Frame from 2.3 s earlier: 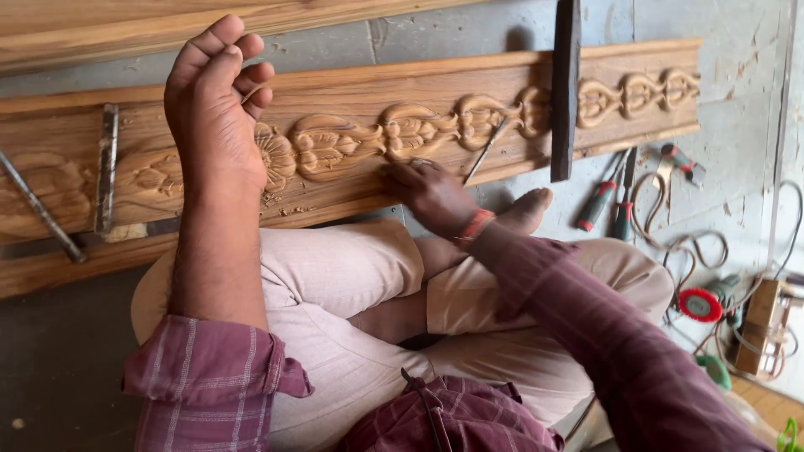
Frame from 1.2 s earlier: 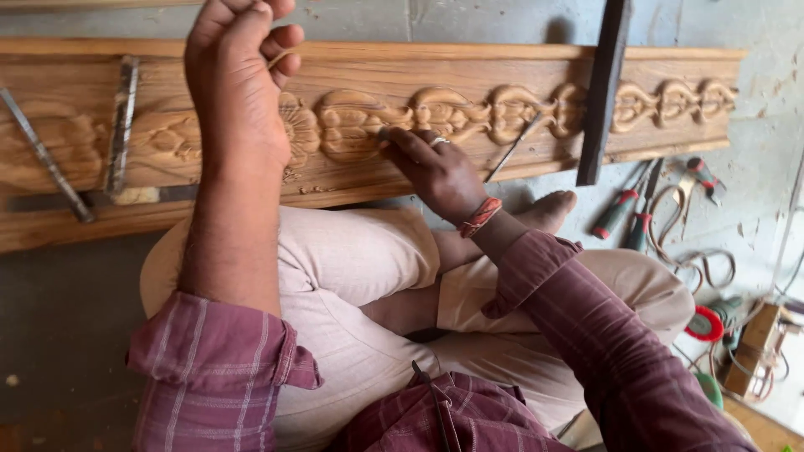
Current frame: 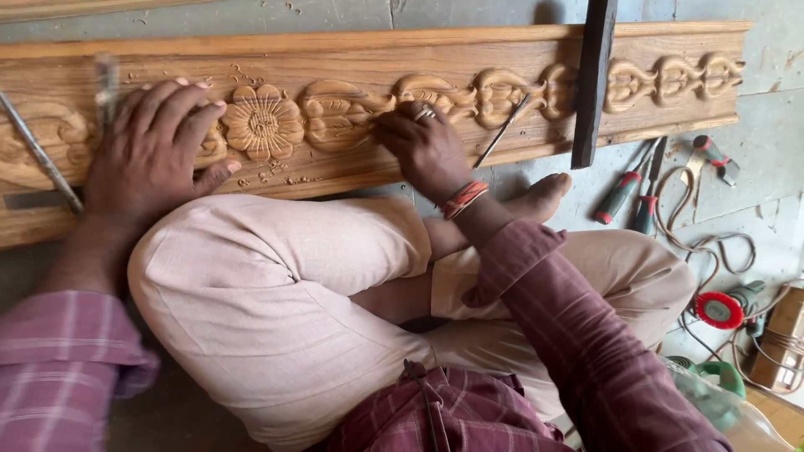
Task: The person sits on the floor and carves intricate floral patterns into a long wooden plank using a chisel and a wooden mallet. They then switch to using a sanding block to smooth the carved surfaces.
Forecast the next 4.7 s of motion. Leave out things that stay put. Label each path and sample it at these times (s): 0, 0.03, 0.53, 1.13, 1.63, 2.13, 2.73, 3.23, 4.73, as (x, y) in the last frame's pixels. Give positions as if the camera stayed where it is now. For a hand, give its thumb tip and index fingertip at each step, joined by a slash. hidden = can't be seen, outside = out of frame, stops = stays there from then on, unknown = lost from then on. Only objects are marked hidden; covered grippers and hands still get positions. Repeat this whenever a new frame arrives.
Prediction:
small folded sandpaper piece: (373, 123) (371, 126) (365, 133) (351, 130) hidden hidden hidden hidden hidden
left hand: (238, 166)/(213, 101) (240, 166)/(212, 99) (244, 158)/(217, 99) (237, 159)/(216, 95) (236, 151)/(212, 85) (239, 160)/(214, 92) (245, 154)/(224, 86) (245, 155)/(220, 86) (244, 154)/(218, 91)
right hand: (386, 143)/(369, 134) (384, 143)/(369, 137) (389, 138)/(374, 139) (358, 142)/(346, 138) (394, 127)/(380, 101) (347, 136)/(348, 84) (348, 134)/(340, 78) (357, 114)/(338, 75) (355, 99)/(335, 85)

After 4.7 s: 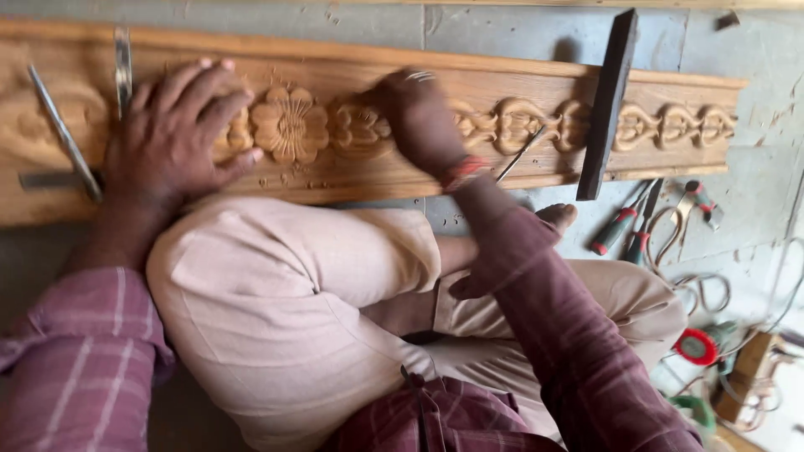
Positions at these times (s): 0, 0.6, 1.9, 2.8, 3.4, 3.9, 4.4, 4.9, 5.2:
small folded sandpaper piece: hidden (371, 172) (354, 166) (362, 152) (376, 153) (364, 132) (332, 155) (364, 169) (353, 156)
left hand: (264, 158)/(245, 93) (252, 160)/(234, 92) (256, 162)/(231, 91) (256, 155)/(239, 91) (260, 156)/(237, 93) (255, 161)/(238, 94) (252, 155)/(227, 93) (241, 168)/(223, 107) (251, 162)/(237, 93)
right hand: (380, 115)/(363, 100) (378, 181)/(386, 153) (345, 162)/(362, 160) (346, 161)/(365, 147) (351, 159)/(366, 135) (337, 158)/(347, 127) (332, 156)/(354, 151) (336, 166)/(353, 144) (344, 174)/(358, 143)

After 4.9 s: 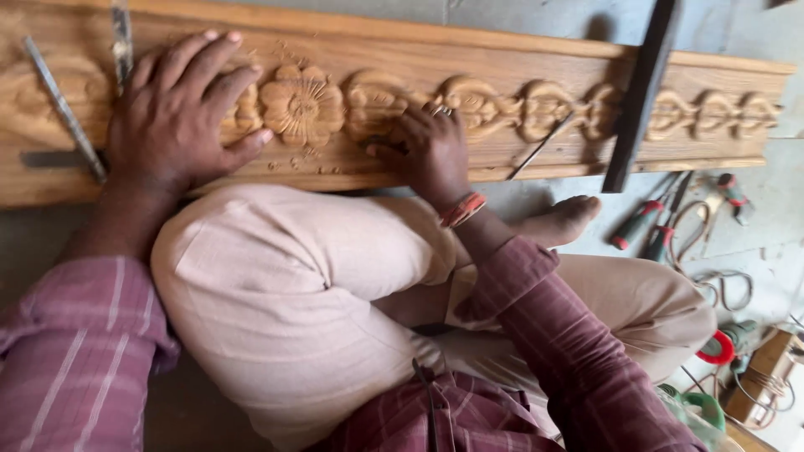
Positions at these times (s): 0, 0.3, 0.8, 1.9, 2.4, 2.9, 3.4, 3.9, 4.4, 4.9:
small folded sandpaper piece: (389, 144) (378, 129) (509, 214) (409, 136) (432, 122) (422, 128) (411, 134) (413, 110) (429, 111) (419, 129)
thin wooden sliver: hidden hidden hidden hidden hidden (565, 213) (553, 219) (549, 209) (541, 207) (534, 206)
left hand: (260, 139)/(241, 71) (270, 133)/(256, 56) (313, 125)/(302, 94) (419, 144)/(406, 128) (428, 123)/(422, 109) (425, 114)/(427, 114) (413, 140)/(405, 127) (418, 121)/(408, 110) (426, 126)/(424, 106) (417, 133)/(426, 90)
right hand: (360, 140)/(379, 116) (367, 149)/(384, 115) (512, 212)/(493, 223) (665, 233)/(628, 229) (610, 218)/(584, 219) (581, 215)/(557, 215) (573, 217)/(553, 215) (565, 215)/(549, 213) (556, 215)/(539, 213) (552, 213)/(537, 210)

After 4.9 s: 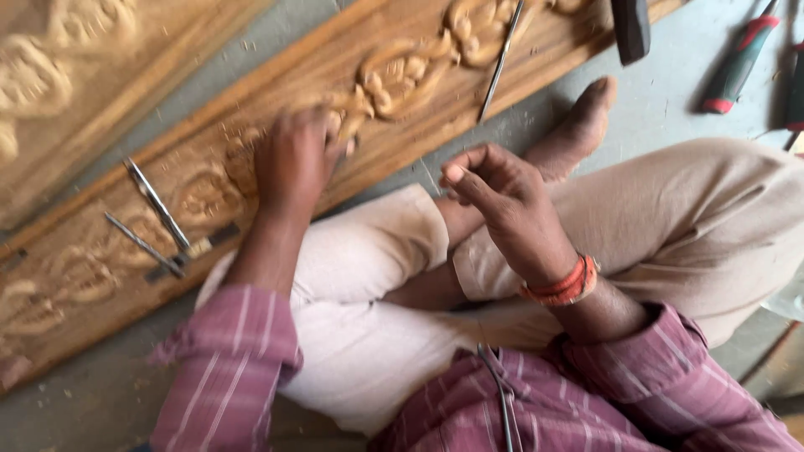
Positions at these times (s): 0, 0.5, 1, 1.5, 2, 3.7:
small folded sandpaper piece: (344, 143) (336, 152) (323, 159) (367, 208) (305, 164) (312, 131)
thin wooden sliver: (431, 175) (428, 173) (425, 175) (288, 160) (162, 146) hidden
left hand: (346, 147)/(325, 109) (338, 154)/(318, 143) (319, 167)/(298, 159) (321, 206)/(318, 172) (117, 116)/(122, 109) (113, 116)/(127, 125)
right hand: (452, 172)/(447, 173) (457, 168)/(449, 171) (453, 171)/(445, 173) (369, 216)/(368, 157) (313, 170)/(296, 166) (307, 124)/(302, 133)

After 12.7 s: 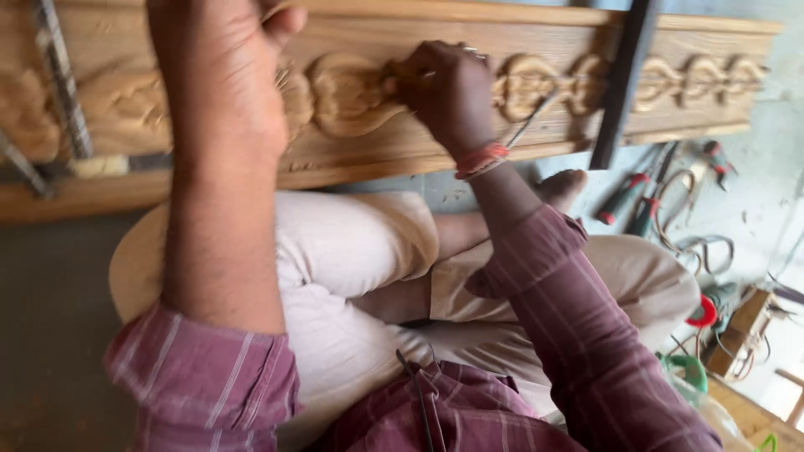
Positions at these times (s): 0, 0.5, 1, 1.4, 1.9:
small folded sandpaper piece: (400, 77) (427, 49) (456, 21) (495, 178) (566, 209)
right hand: (374, 68)/(394, 57) (352, 54)/(366, 44) (459, 40)/(474, 48) (491, 185)/(499, 172) (577, 211)/(565, 200)

